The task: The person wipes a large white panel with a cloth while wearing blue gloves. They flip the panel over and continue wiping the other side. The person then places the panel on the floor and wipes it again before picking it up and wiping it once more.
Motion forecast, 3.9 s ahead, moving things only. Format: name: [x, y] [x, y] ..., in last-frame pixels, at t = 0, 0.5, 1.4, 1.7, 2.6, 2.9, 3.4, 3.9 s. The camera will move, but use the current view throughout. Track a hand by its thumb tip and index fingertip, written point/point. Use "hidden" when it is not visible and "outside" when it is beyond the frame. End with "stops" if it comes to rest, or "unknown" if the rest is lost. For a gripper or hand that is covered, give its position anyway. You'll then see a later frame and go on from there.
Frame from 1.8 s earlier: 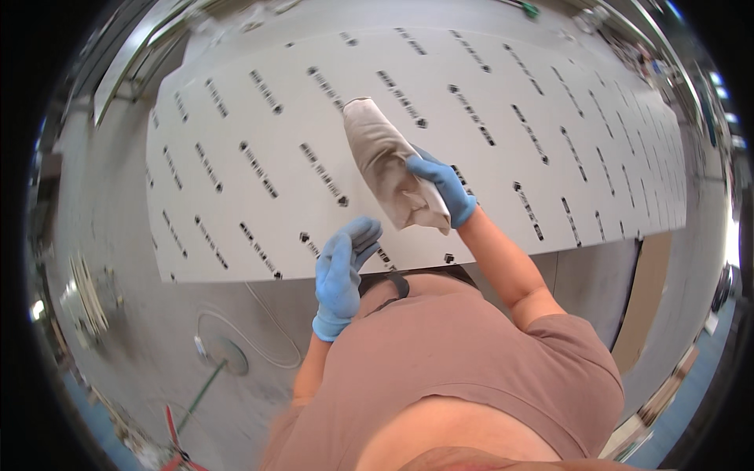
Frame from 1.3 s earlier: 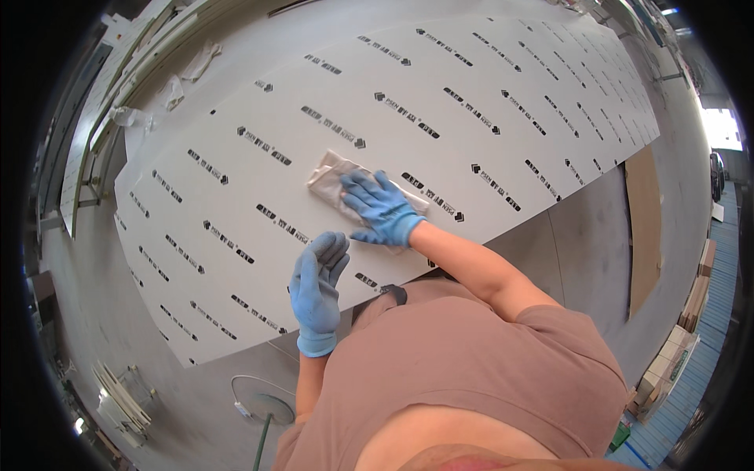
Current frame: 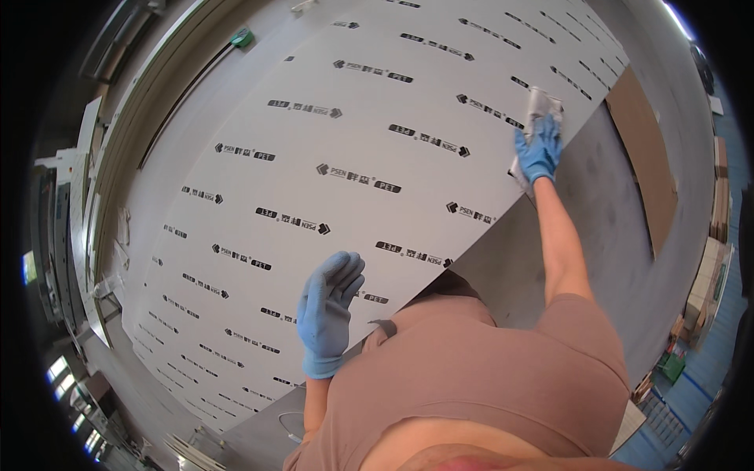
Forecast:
folded off-white cloth: [538, 133] [270, 241] [548, 59] [411, 52] outside [420, 18] outside outside
left hand: [314, 277]/[341, 255] [324, 274]/[341, 248] [479, 120]/[483, 118] [504, 95]/[497, 94] [462, 72]/[480, 84] [461, 73]/[477, 89] [464, 75]/[481, 88] [465, 72]/[487, 83]
right hand: [515, 133]/[542, 116] [281, 242]/[249, 238] [532, 67]/[541, 48] [417, 72]/[402, 42] [470, 11]/outside [434, 35]/[409, 13] outside outside

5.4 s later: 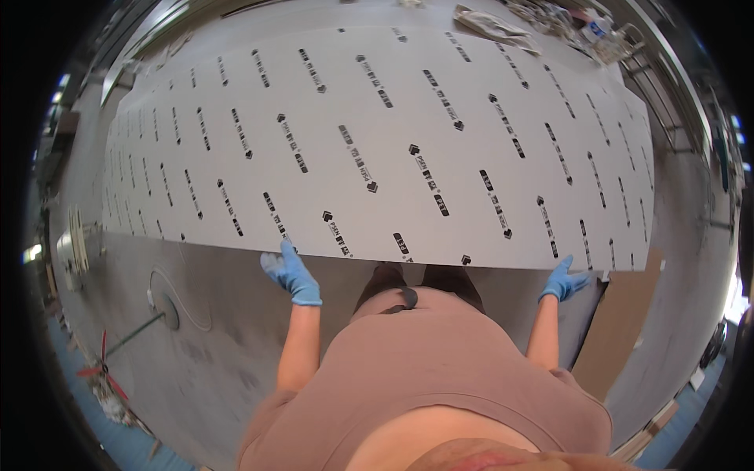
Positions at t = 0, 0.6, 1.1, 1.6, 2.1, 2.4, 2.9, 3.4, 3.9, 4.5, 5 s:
large white panel: [348, 139] [382, 128] [380, 130] [382, 130] [381, 130] [372, 137] [343, 137] [350, 136] [323, 135] [292, 126] [295, 120]
left hand: [282, 240]/[267, 240] [282, 230]/[301, 222] [279, 227]/[302, 214] [278, 225]/[296, 214] [283, 223]/[293, 209] [282, 226]/[299, 209] [281, 224]/[301, 204] [281, 227]/[302, 206] [285, 225]/[310, 201] [213, 224]/[227, 210] [218, 222]/[232, 211]
right hand: [572, 256]/[586, 270] [582, 256]/[572, 242] [585, 256]/[574, 237] [584, 255]/[575, 236] [582, 255]/[572, 235] [583, 252]/[571, 233] [589, 244]/[574, 225] [582, 246]/[569, 229] [566, 252]/[550, 237] [509, 236]/[494, 227] [513, 236]/[498, 225]

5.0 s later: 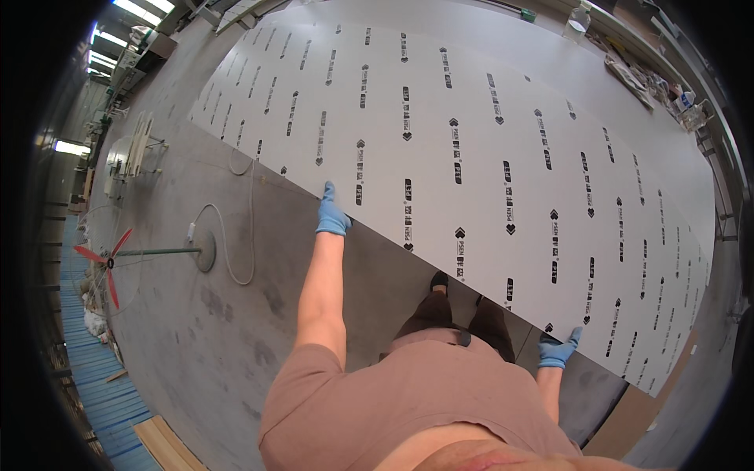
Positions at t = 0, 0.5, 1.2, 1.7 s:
large white panel: [424, 130] [426, 130] [453, 171] [457, 217]
left hand: [327, 180]/[343, 177] [327, 181]/[342, 178] [319, 180]/[327, 171] [303, 158]/[304, 149]
right hand: [581, 324]/[571, 311] [579, 328]/[570, 313] [560, 331]/[560, 315] [588, 320]/[603, 329]

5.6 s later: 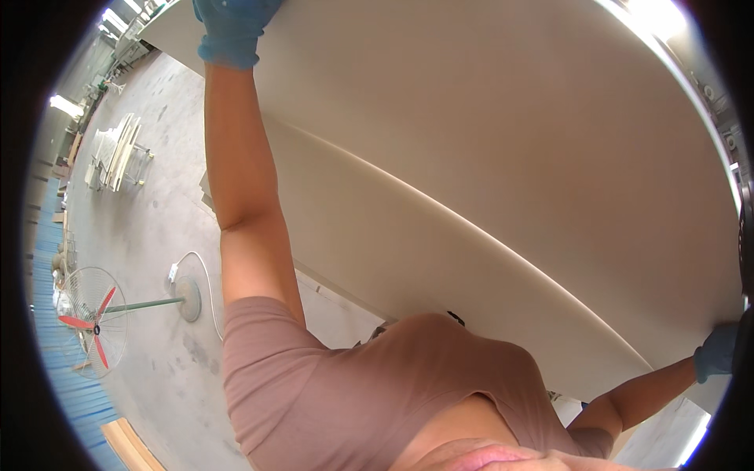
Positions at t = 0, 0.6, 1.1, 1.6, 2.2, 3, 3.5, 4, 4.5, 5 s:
large white panel: [465, 124] [392, 242] [410, 464] outside [427, 361] [475, 377] [438, 351] [411, 362] [492, 360] [528, 407]

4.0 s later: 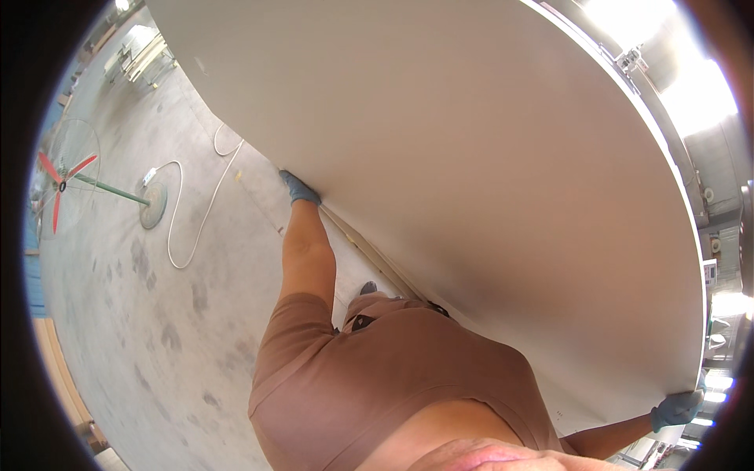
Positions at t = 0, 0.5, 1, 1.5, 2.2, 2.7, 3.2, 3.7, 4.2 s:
large white panel: [442, 171] [494, 241] [530, 286] [504, 265] [508, 229] [522, 231] [588, 295] [565, 305] [592, 250]
right hand: [690, 389]/[696, 380] [689, 396]/[694, 385] [692, 429]/[692, 403] [689, 415]/[694, 395] [701, 374]/[698, 360] [701, 389]/[698, 374] [703, 407]/[702, 389] [698, 413]/[701, 392] [715, 350]/[709, 351]

